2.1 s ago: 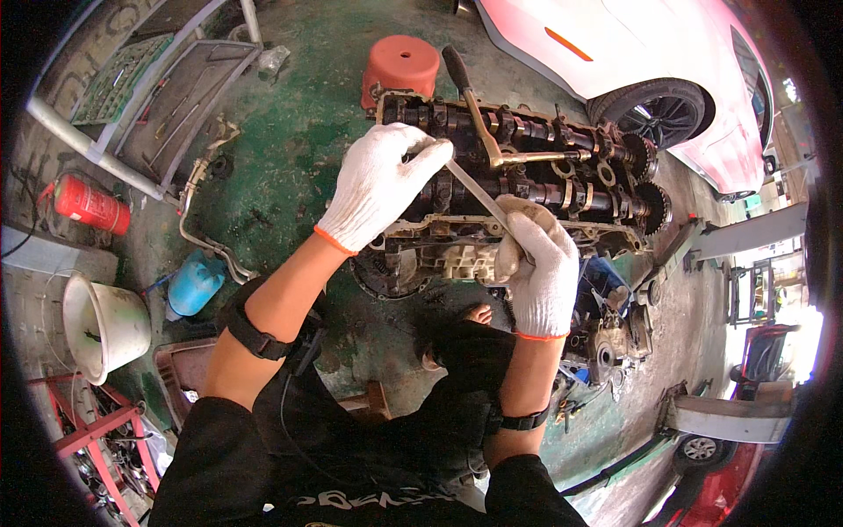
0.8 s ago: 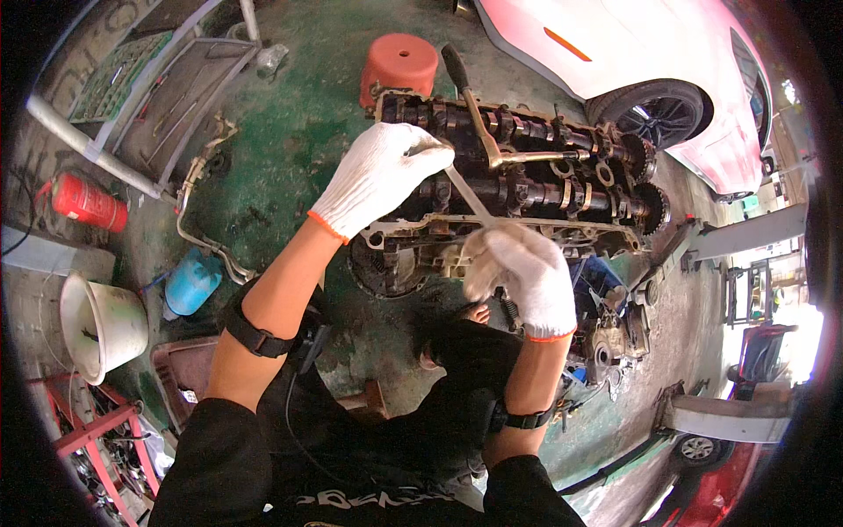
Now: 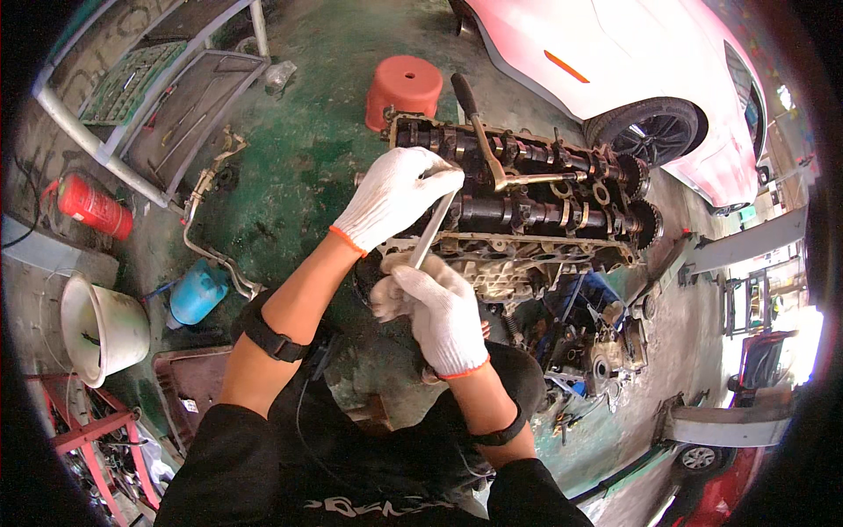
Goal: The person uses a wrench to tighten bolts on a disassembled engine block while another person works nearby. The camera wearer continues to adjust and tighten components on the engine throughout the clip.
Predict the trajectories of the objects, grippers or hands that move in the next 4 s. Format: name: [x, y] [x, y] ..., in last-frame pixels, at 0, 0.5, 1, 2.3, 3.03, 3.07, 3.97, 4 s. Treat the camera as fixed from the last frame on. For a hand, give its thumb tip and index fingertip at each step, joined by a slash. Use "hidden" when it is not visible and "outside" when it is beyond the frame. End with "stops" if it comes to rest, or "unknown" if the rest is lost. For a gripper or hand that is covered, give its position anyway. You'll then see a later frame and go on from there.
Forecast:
silver ring wrench: [431, 232] [461, 219] [479, 214] [428, 230] [483, 216] [482, 217] [463, 218] [465, 219]
left hand: [455, 178]/[444, 173] [450, 169]/[438, 168] [441, 174]/[432, 168] [446, 175]/[435, 169] [438, 177]/[432, 172] stops
right hand: [403, 269]/[385, 264] [468, 261]/[449, 262] [524, 238]/[501, 227] [393, 282]/[375, 291] [533, 238]/[515, 226] [533, 238]/[516, 227] [485, 253]/[463, 248] [489, 251]/[468, 245]

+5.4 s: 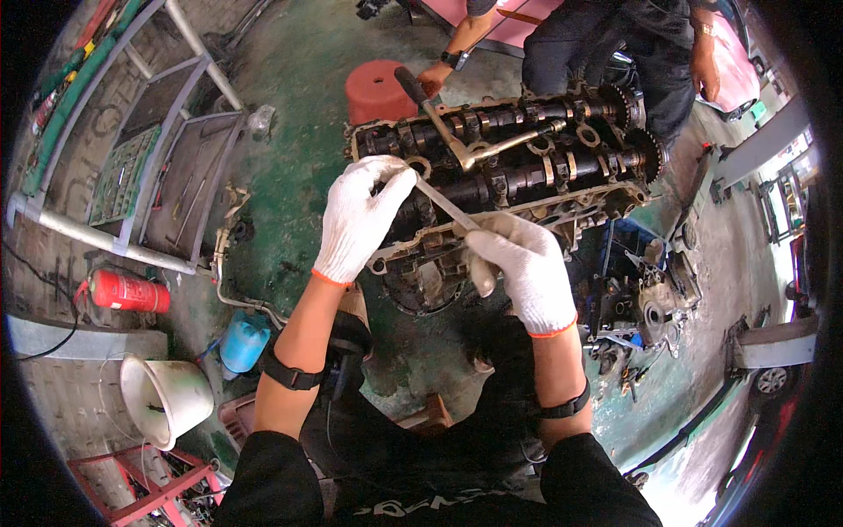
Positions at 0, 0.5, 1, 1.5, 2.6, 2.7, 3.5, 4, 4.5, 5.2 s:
silver ring wrench: [445, 206] [439, 218] [416, 220] [464, 199] [439, 214] [444, 211] [419, 237] [422, 226] [463, 201] [404, 234]
right hand: [476, 233]/[459, 229] [461, 257]/[448, 263] [421, 273]/[408, 272] [514, 209]/[497, 202] [452, 252]/[436, 254] [470, 238]/[452, 235] [404, 293]/[409, 315] [419, 291]/[410, 299] [517, 217]/[498, 203] [377, 281]/[364, 287]

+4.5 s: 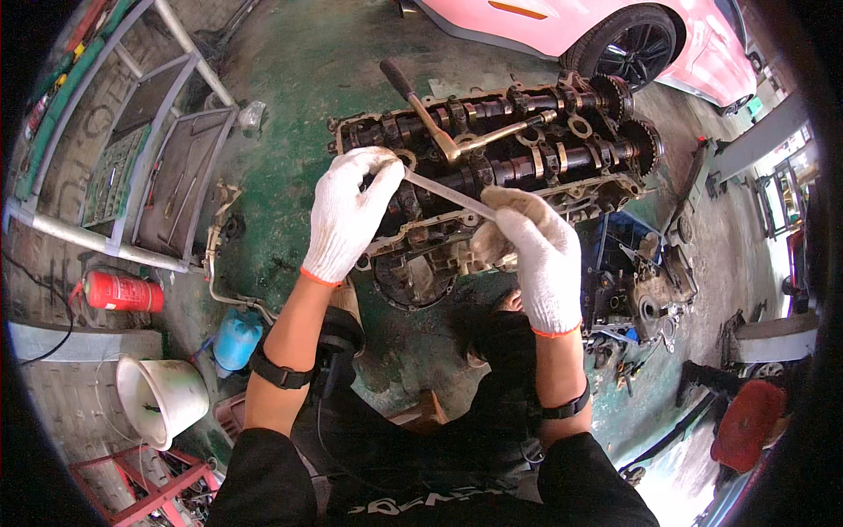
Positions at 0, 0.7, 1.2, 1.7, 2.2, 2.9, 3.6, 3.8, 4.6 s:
silver ring wrench: [449, 195] [389, 229] [404, 220] [447, 198] [451, 198] [411, 222] [425, 210] [405, 226] [442, 200]
right hand: [504, 211]/[485, 196] [361, 278]/[348, 284] [399, 260]/[386, 269] [492, 206]/[469, 201] [505, 212]/[483, 210] [412, 272]/[401, 267] [456, 243]/[439, 245] [397, 276]/[384, 277] [484, 224]/[466, 214]

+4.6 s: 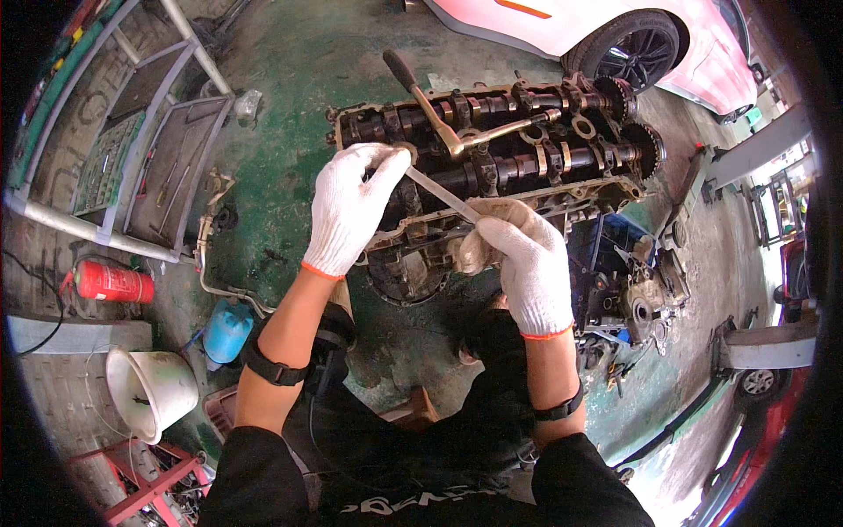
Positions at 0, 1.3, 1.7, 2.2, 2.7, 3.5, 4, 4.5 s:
silver ring wrench: [443, 195] [443, 195] [400, 223] [426, 208] [443, 191] [419, 209] [395, 223] [402, 212]
left hand: [401, 157]/[393, 157] [401, 158]/[392, 159] [402, 160]/[395, 157] [402, 156]/[391, 155] [399, 157]/[389, 157] [397, 158]/[390, 159] [397, 162]/[389, 160] [384, 147]/[380, 151]
right hand: [486, 221]/[467, 211] [485, 224]/[465, 210] [382, 274]/[375, 270] [435, 253]/[423, 250] [491, 213]/[476, 205] [438, 246]/[419, 247] [372, 282]/[362, 277] [412, 264]/[399, 258]

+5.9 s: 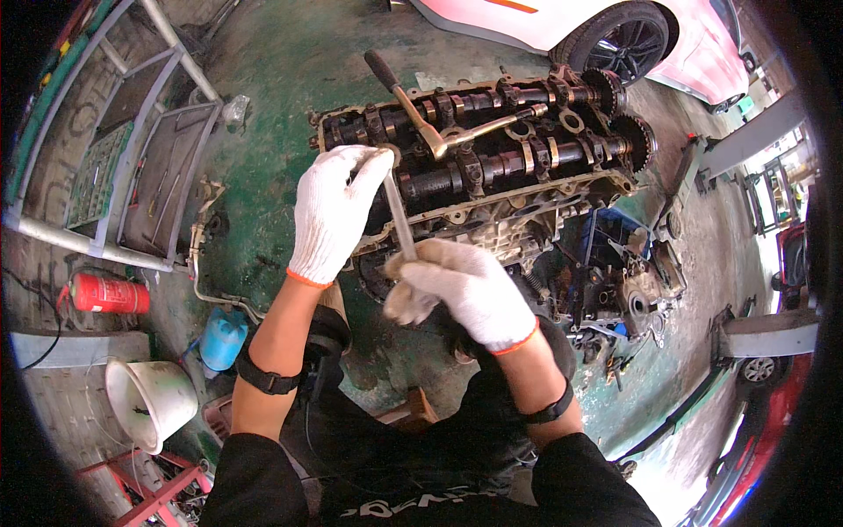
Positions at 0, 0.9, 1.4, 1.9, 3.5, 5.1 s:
silver ring wrench: [398, 216] [410, 195] [402, 212] [424, 196] [406, 199] [404, 208]
right hand: [409, 266]/[393, 272] [408, 253]/[389, 246] [415, 265]/[403, 262] [470, 221]/[452, 210] [419, 233]/[410, 232] [413, 256]/[400, 249]

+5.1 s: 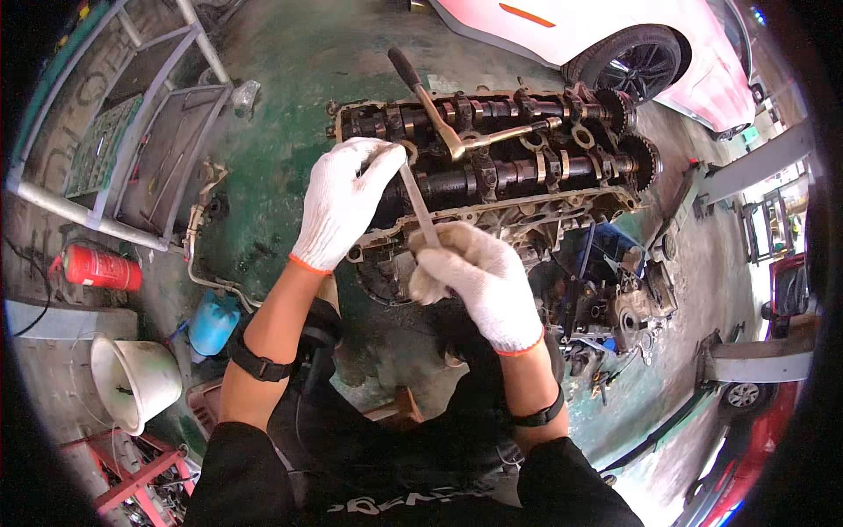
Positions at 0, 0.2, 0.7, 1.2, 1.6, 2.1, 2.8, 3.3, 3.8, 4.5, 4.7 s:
silver ring wrench: [418, 206] [436, 197] [414, 211] [401, 215] [424, 203] [440, 195] [412, 216] [447, 184] [433, 202] [439, 194] [446, 195]
right hand: [424, 252]/[410, 245] [471, 229]/[455, 216] [432, 253]/[406, 252] [399, 268]/[378, 257] [445, 238]/[423, 242] [482, 213]/[462, 206] [412, 270]/[399, 255] [482, 215]/[472, 201] [480, 217]/[465, 209] [485, 211]/[472, 203] [491, 208]/[477, 201]

